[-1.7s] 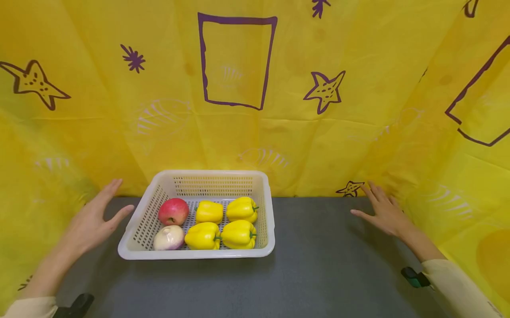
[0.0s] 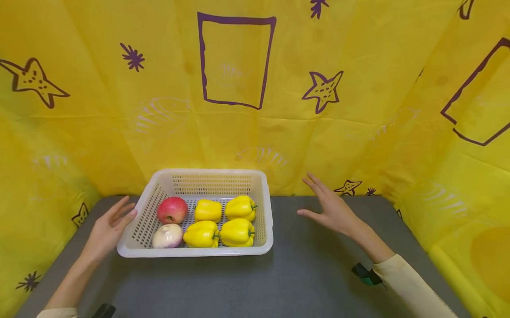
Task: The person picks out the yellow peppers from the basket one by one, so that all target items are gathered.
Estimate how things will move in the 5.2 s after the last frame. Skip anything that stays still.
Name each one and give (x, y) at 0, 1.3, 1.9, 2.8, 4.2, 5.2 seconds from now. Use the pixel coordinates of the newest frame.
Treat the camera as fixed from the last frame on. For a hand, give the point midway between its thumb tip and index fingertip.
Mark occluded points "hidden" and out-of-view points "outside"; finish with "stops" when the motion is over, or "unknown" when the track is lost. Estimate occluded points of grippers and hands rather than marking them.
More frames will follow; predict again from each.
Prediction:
yellow bell pepper: (237, 233) (237, 233) (237, 233) (235, 232) (233, 217) (261, 191)
right hand: (298, 196) (257, 205) (241, 217) (233, 231) (234, 218) (259, 191)

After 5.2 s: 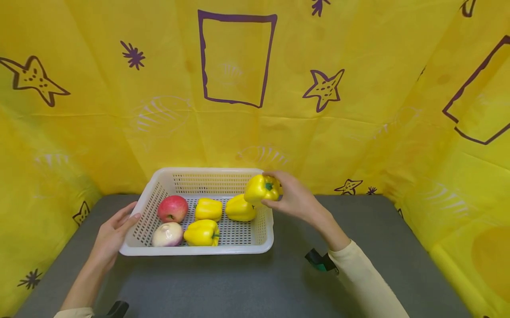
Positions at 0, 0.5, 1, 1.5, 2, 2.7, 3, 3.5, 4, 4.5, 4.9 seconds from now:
yellow bell pepper: (261, 190) (282, 182) (292, 188) (295, 195) stops
right hand: (260, 189) (280, 182) (290, 187) (293, 194) (292, 198) (290, 187) (283, 181) (259, 188) (247, 193) (239, 203) (238, 207)

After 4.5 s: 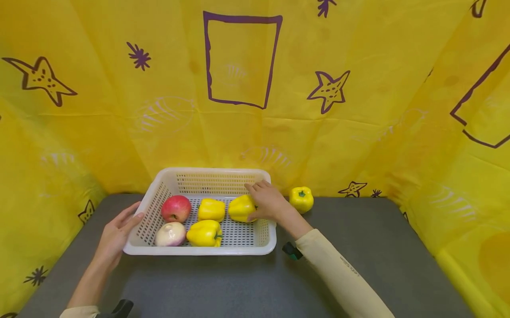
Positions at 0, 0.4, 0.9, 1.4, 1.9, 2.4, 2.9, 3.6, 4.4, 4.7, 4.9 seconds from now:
yellow bell pepper: (243, 208) (241, 209) (239, 207) (240, 204) (243, 203) (250, 197) (258, 191) (296, 175) (325, 178) (327, 185) (328, 191)
right hand: (242, 204) (241, 208) (239, 205) (236, 205) (239, 204) (244, 200) (253, 195) (290, 177) (324, 178) (328, 185) (328, 190)

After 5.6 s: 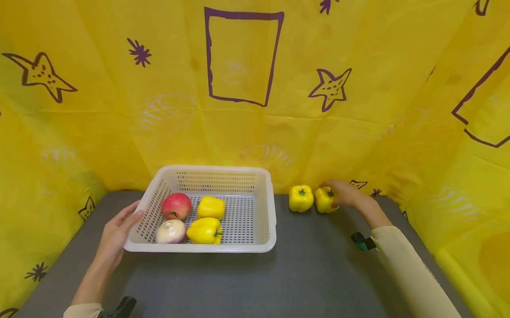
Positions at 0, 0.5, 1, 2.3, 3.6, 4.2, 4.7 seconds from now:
right hand: (325, 198) (325, 194) (316, 181) (243, 195) (211, 233) (205, 229) (200, 225)

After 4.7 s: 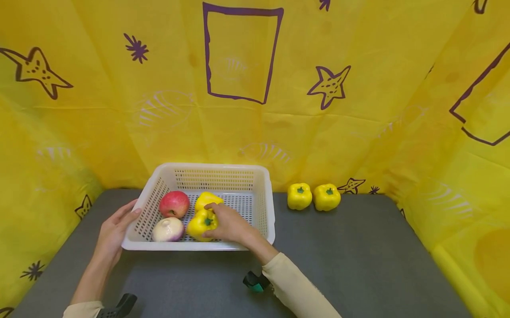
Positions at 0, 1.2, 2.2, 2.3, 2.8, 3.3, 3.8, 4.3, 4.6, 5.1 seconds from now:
yellow bell pepper: (202, 225) (211, 222) (240, 200) (245, 198) (268, 189) (283, 188) (303, 182) (337, 182) (352, 184) (365, 191)
right hand: (199, 223) (205, 223) (235, 202) (240, 199) (264, 190) (280, 189) (303, 182) (337, 180) (354, 182) (365, 188)

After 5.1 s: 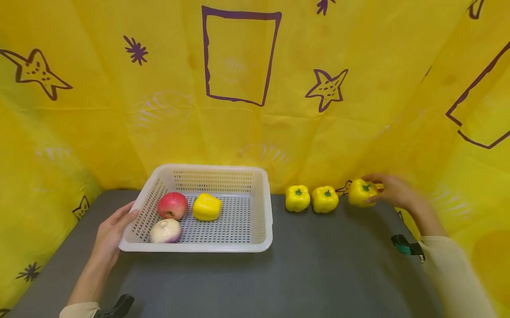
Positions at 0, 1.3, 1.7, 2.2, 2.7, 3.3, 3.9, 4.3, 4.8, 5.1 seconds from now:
yellow bell pepper: (363, 193) (349, 201) stops
right hand: (363, 191) (347, 187) (335, 174) (305, 166) (277, 169) (237, 182) (210, 185) (191, 195) (191, 207) (196, 208)

